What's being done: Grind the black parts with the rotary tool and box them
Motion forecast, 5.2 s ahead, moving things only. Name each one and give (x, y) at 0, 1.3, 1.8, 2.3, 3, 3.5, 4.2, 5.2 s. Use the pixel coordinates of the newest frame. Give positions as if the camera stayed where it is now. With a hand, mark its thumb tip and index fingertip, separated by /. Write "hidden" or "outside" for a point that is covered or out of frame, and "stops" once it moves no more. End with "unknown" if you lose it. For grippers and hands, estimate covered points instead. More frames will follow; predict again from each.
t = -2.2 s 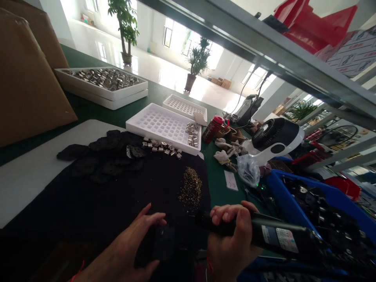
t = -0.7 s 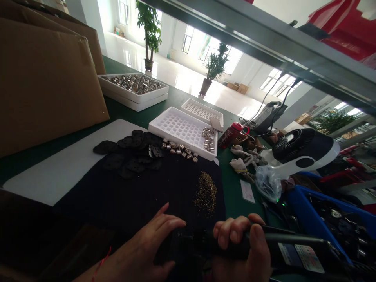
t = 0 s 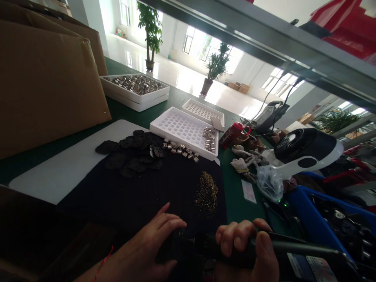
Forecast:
black electric rotary tool: (275, 255) (243, 261) (259, 266) (260, 259) (241, 239) (302, 275) (297, 248) (266, 252)
left hand: (163, 255)/(187, 227) (167, 256)/(184, 223) (168, 257)/(184, 224) (167, 255)/(184, 223) (167, 256)/(184, 224) (167, 256)/(184, 223) (161, 250)/(182, 221) (166, 257)/(184, 219)
right hand: (263, 229)/(255, 223) (211, 232)/(214, 246) (233, 230)/(235, 235) (239, 224)/(239, 226) (216, 209)/(218, 220) (274, 236)/(277, 232) (279, 219)/(278, 222) (251, 224)/(247, 224)

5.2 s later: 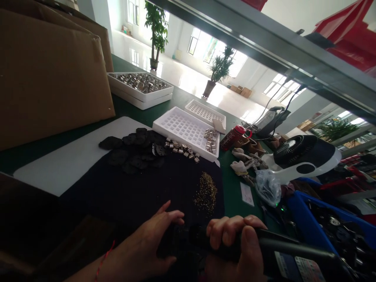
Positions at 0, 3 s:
black electric rotary tool: (264, 251) (268, 232)
left hand: (164, 254)/(183, 217) (174, 146)/(173, 140)
right hand: (251, 223)/(246, 223) (257, 229)/(246, 228)

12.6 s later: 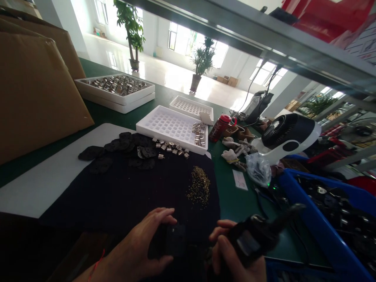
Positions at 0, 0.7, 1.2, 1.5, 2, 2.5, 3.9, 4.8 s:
black electric rotary tool: (244, 241) (271, 215) (270, 217) (271, 239) (253, 235) (258, 237) (250, 238) (229, 235)
left hand: (159, 250)/(172, 212) (158, 247)/(171, 214) (158, 249)/(171, 215) (160, 252)/(174, 213) (163, 253)/(176, 219) (161, 252)/(178, 231) (164, 257)/(175, 224) (167, 257)/(176, 224)
right hand: (220, 232)/(219, 223) (256, 193)/(257, 194) (255, 195)/(255, 195) (261, 217)/(254, 212) (245, 215)/(237, 210) (248, 217)/(240, 211) (239, 215)/(232, 211) unknown

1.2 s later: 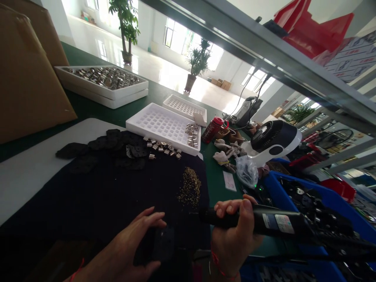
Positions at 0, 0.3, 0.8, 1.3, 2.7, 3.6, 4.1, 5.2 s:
black electric rotary tool: (257, 219) (259, 242) (242, 238) (246, 239) (239, 242) (219, 240) (206, 239) (224, 229)
left hand: (145, 254)/(160, 218) (147, 257)/(164, 216) (150, 258)/(165, 222) (148, 257)/(167, 235) (151, 262)/(164, 227) (154, 262)/(165, 227) stops
right hand: (245, 198)/(244, 197) (250, 220)/(244, 215) (235, 218)/(228, 213) (238, 220)/(230, 214) (230, 219)/(223, 215) unknown

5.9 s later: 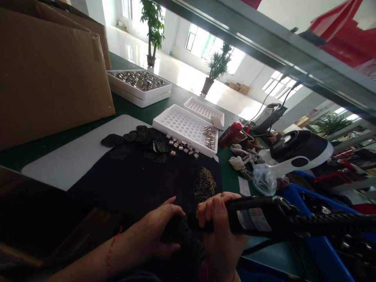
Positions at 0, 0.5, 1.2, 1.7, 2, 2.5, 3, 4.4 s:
black electric rotary tool: (235, 216) (298, 248) (285, 229) (286, 230) (281, 239) (260, 235) (256, 232) (261, 230)
left hand: (173, 244)/(184, 217) (166, 242)/(182, 217) (163, 238)/(181, 215) (165, 240)/(182, 215) (168, 244)/(184, 216) (171, 245)/(186, 217) stops
right hand: (215, 197)/(217, 204) (278, 217)/(276, 214) (275, 206)/(271, 211) (275, 206)/(271, 212) (269, 215)/(264, 215) (249, 215)/(243, 214) (245, 213)/(240, 212) (245, 205)/(240, 211)

